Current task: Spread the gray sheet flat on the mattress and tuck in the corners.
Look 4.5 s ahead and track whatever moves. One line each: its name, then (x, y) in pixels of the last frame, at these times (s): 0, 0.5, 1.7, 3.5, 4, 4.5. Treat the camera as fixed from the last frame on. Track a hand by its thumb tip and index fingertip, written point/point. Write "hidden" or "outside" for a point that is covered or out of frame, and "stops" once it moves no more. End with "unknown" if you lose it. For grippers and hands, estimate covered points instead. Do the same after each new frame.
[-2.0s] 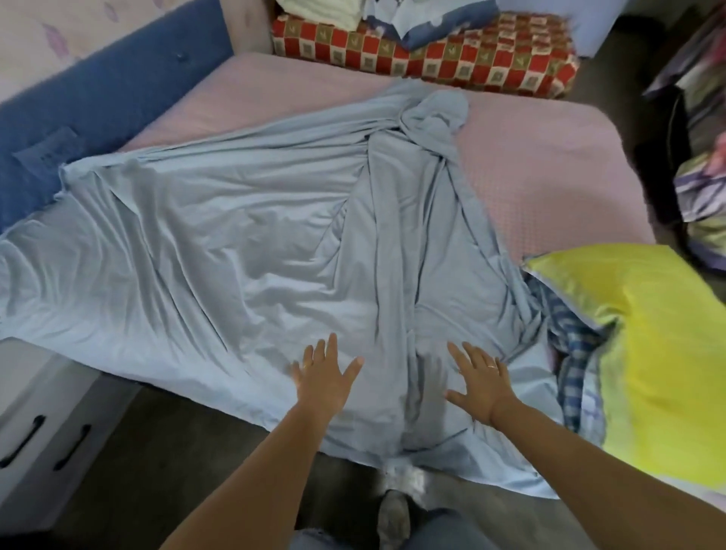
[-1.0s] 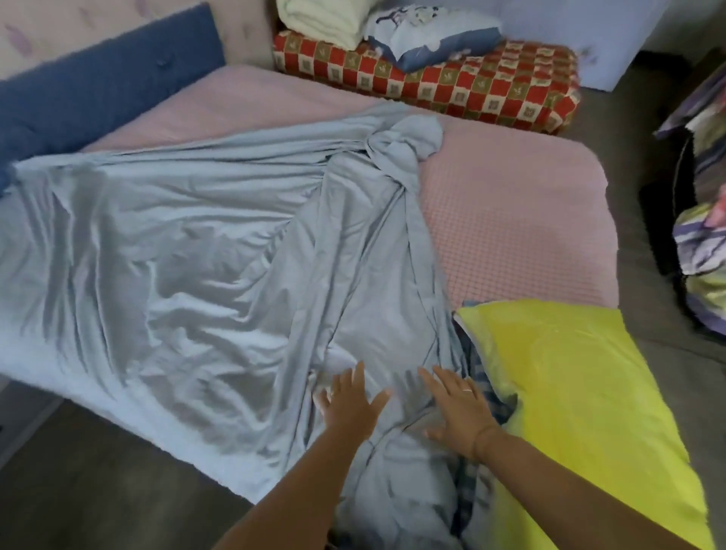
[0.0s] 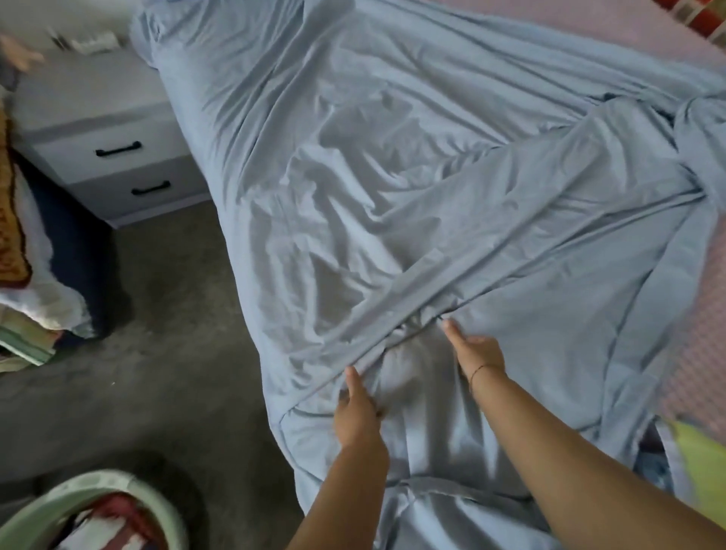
gray bed sheet: (442, 227) (452, 226) (438, 216) hidden (456, 216) (449, 221)
left hand: (350, 363)/(374, 390) (370, 329)/(380, 344) (360, 369)/(375, 392) unknown
right hand: (442, 318)/(465, 352) (418, 269)/(421, 293) (617, 276)/(582, 281) unknown

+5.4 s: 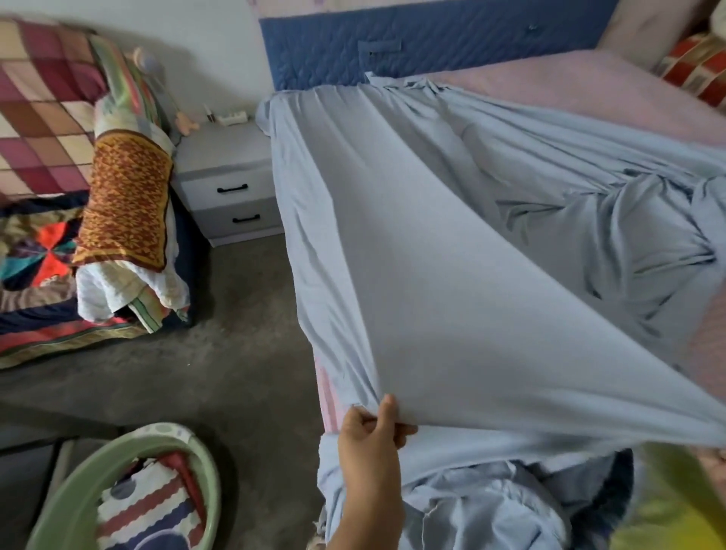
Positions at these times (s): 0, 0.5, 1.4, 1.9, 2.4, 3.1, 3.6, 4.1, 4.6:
gray bed sheet: hidden hidden (479, 266) (475, 275) (466, 280) (475, 266) (477, 264) (474, 274) (468, 274)

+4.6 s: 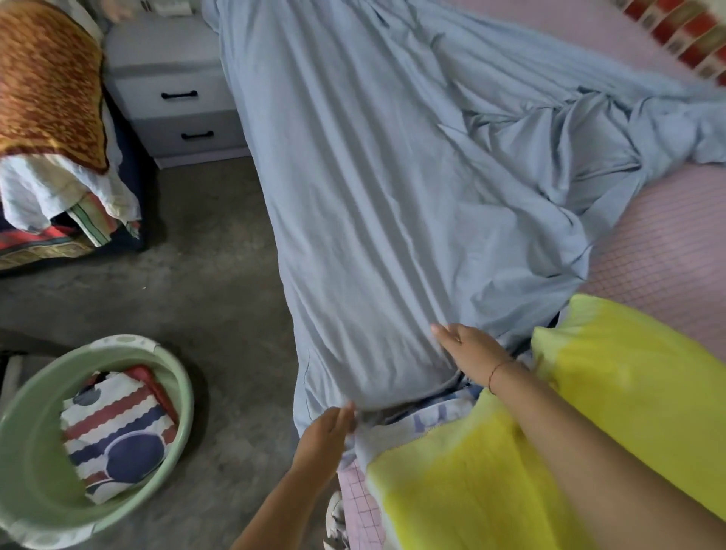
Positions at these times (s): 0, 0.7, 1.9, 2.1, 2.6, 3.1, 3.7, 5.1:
gray bed sheet: (431, 181) (344, 145) stops
yellow pillow: (550, 454) (550, 454) (549, 454) (561, 448) outside outside outside outside
blue and white checked pillow: (431, 417) (431, 417) (431, 417) (431, 417) hidden hidden hidden (513, 453)
left hand: (351, 400)/(354, 423) (470, 509)/(478, 541) (680, 407)/(580, 380) (687, 409)/(623, 396) outside outside outside (565, 389)/(515, 367)
right hand: (432, 321)/(440, 346) outside outside outside outside outside outside outside

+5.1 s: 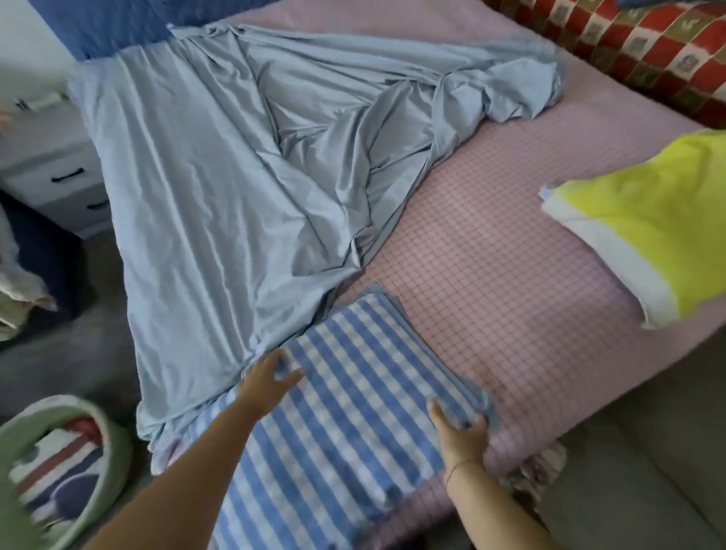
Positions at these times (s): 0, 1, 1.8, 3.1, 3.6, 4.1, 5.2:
gray bed sheet: (267, 181) (267, 181) (267, 181) (281, 187) (248, 219) (282, 267) (272, 508)
blue and white checked pillow: (335, 425) (487, 341) outside hidden hidden hidden hidden
left hand: (305, 370)/(282, 359) (467, 239)/(457, 246) outside/(707, 105) (269, 372)/(288, 383) (243, 399)/(260, 400) (261, 498)/(275, 499) outside
right hand: (426, 403)/(472, 408) (593, 327)/(593, 324) outside (350, 299)/(353, 306) (306, 310)/(304, 309) (413, 404)/(404, 400) outside

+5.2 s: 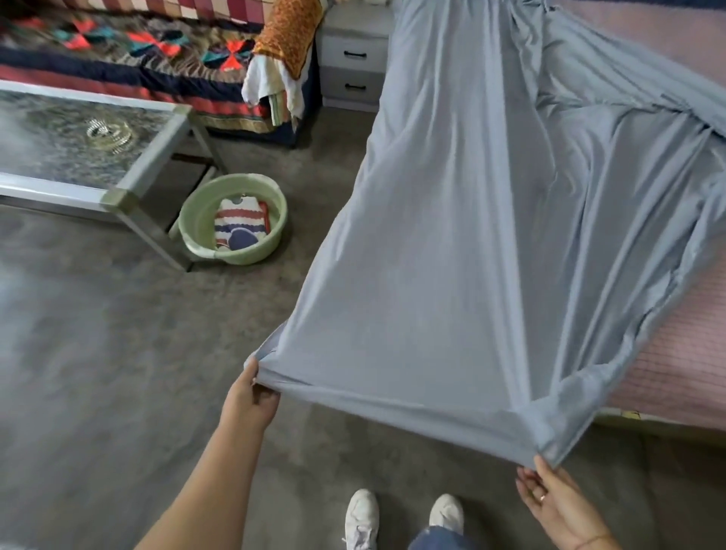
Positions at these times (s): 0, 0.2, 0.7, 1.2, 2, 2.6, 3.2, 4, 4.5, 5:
gray bed sheet: (505, 215) (484, 224) (463, 227) (473, 235) (536, 181) (536, 181) (536, 181) (552, 190) (579, 198) (588, 199)
left hand: (260, 354)/(270, 351) (281, 368)/(288, 370) (250, 419)/(249, 418) (239, 421)/(237, 427) (274, 382)/(286, 390) (493, 302)/(495, 314) (630, 278)/(630, 292) (667, 302)/(656, 296) outside/(717, 335) outside
right hand: (534, 462)/(533, 456) (563, 469)/(559, 469) (545, 462)/(542, 466) (536, 460)/(533, 463) (541, 432)/(534, 442) (700, 386)/(682, 387) outside/(717, 307) (721, 227)/(677, 250) outside outside

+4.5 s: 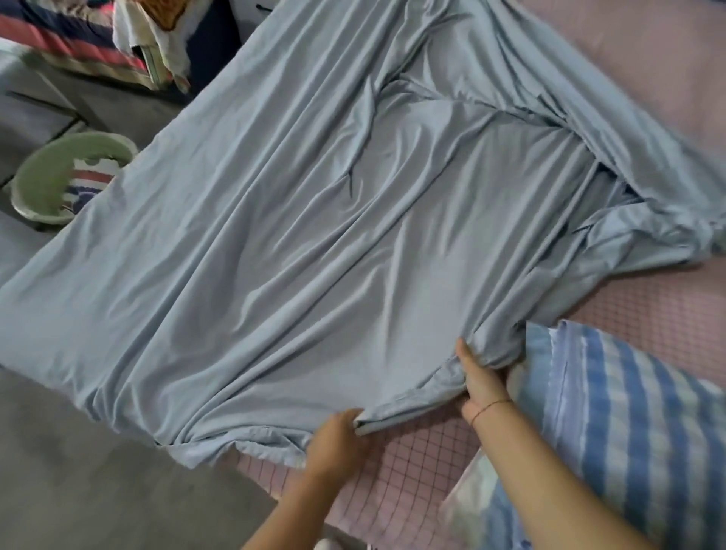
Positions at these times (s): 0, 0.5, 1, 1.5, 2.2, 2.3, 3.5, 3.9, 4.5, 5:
gray bed sheet: (340, 215) (330, 218) (329, 220) (336, 219) (348, 227) (351, 223) (365, 232) (360, 231) (352, 231) (352, 231)
left hand: (386, 435)/(376, 425) (366, 410)/(364, 411) (365, 401)/(343, 388) (321, 356)/(346, 354) (334, 449)/(346, 429) (320, 435)/(337, 418) (318, 477)/(342, 478) unknown
right hand: (453, 330)/(460, 341) (376, 396)/(395, 334) (377, 326)/(365, 345) (401, 356)/(382, 355) (468, 347)/(458, 354) (473, 341)/(447, 343) (493, 418)/(500, 427) unknown

